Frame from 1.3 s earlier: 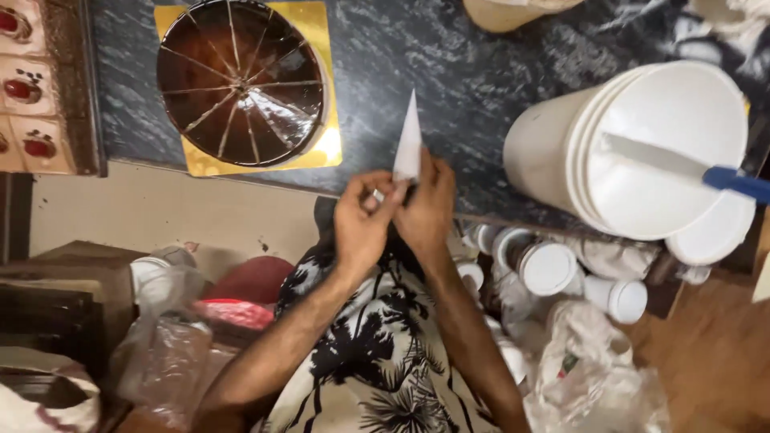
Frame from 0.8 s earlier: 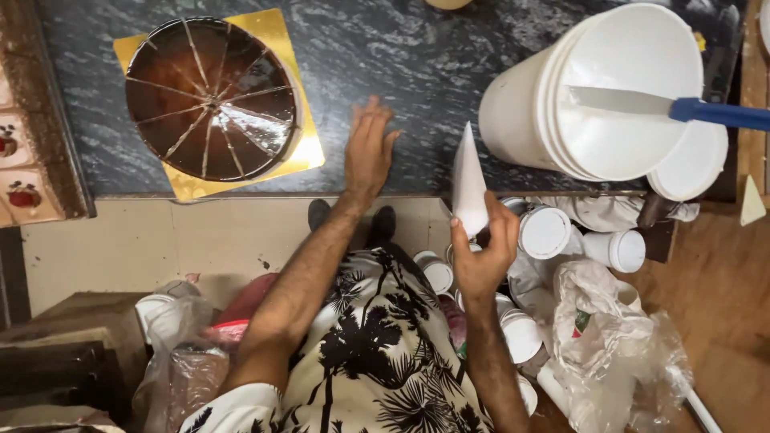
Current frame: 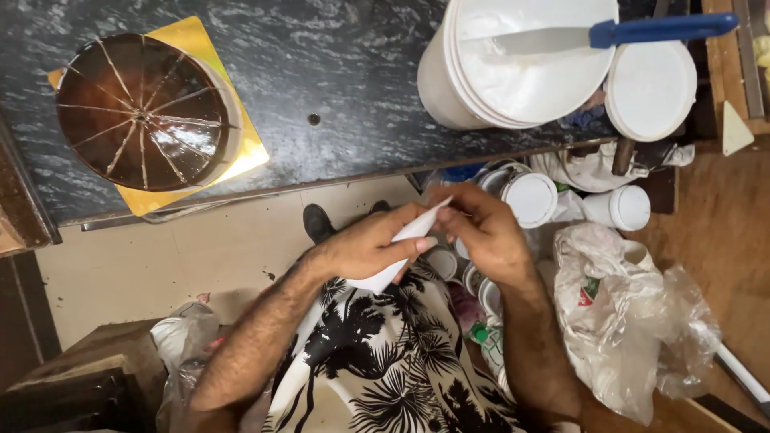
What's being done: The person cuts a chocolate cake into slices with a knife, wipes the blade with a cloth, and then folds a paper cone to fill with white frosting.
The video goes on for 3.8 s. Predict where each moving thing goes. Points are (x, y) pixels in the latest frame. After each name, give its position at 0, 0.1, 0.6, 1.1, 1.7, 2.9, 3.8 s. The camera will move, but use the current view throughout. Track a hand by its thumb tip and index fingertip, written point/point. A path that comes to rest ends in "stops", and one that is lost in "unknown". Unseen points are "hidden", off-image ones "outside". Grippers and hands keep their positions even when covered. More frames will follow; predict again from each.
white piping cone: (398, 249) (394, 253) (382, 286) (367, 324) hidden (377, 255) (468, 161)
small metal piping nozzle: (313, 119) (313, 119) (313, 119) (313, 119) (313, 119) (313, 119) (377, 123)
left hand: (427, 243)/(435, 227) (425, 248)/(425, 239) (420, 280)/(412, 274) (407, 303)/(430, 317) (380, 284)/(396, 266) (366, 189)/(386, 193) (363, 123)/(380, 114)
right hand: (446, 213)/(438, 193) (435, 220)/(428, 218) (438, 268)/(437, 265) (423, 295)/(422, 297) (412, 271)/(417, 270) (332, 290)/(355, 246) (625, 157)/(535, 190)

